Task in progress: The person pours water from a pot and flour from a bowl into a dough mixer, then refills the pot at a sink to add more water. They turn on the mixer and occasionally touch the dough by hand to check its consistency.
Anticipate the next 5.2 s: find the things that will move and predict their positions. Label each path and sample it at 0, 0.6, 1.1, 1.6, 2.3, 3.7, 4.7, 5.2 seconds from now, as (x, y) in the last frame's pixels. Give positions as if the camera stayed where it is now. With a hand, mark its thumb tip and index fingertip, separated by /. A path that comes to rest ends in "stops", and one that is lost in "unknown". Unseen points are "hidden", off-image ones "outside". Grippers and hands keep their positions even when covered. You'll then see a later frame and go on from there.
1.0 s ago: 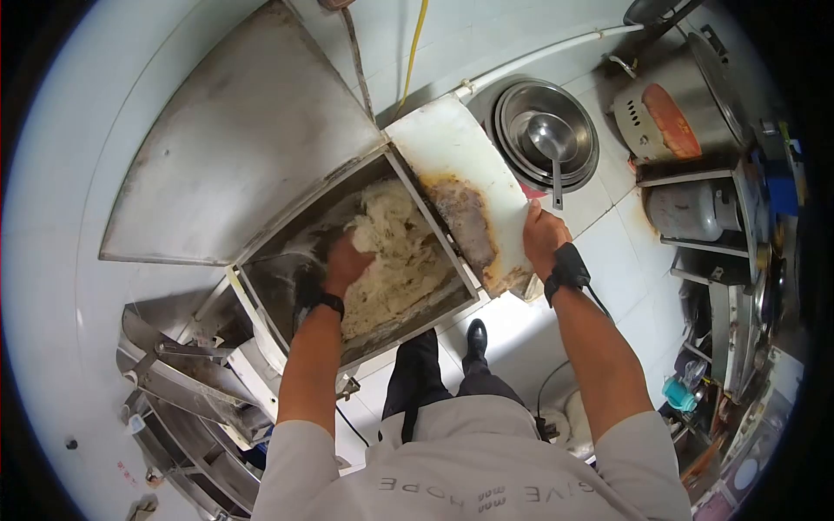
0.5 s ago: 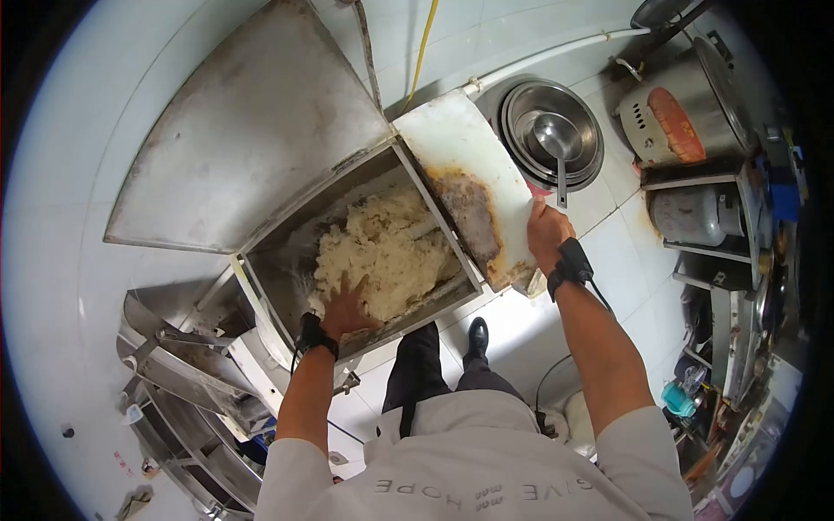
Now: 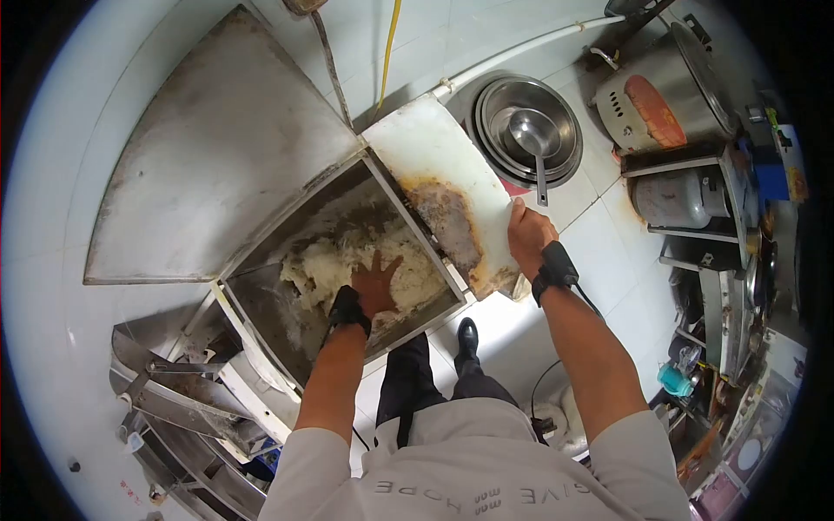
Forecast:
left hand: (393, 310)/(397, 257) (316, 320)/(294, 291) (358, 311)/(318, 270) (388, 266)/(385, 240) (361, 274)/(343, 249) (349, 304)/(339, 284) (295, 304)/(292, 292) (306, 296)/(304, 288)

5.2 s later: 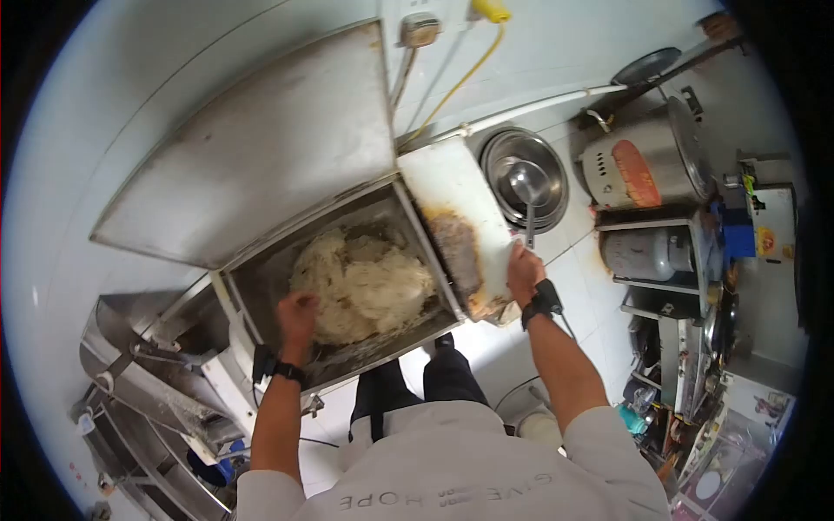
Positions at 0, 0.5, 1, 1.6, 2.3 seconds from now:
small steel pot with long handle: (529, 182) (531, 183) (548, 173) (464, 403) outside
left hand: (311, 300)/(311, 292) (318, 314)/(314, 305) (325, 409)/(322, 398) outside outside
right hand: (519, 242)/(513, 258) (522, 233)/(529, 237) (549, 202)/(550, 209) (469, 516)/(462, 507) outside

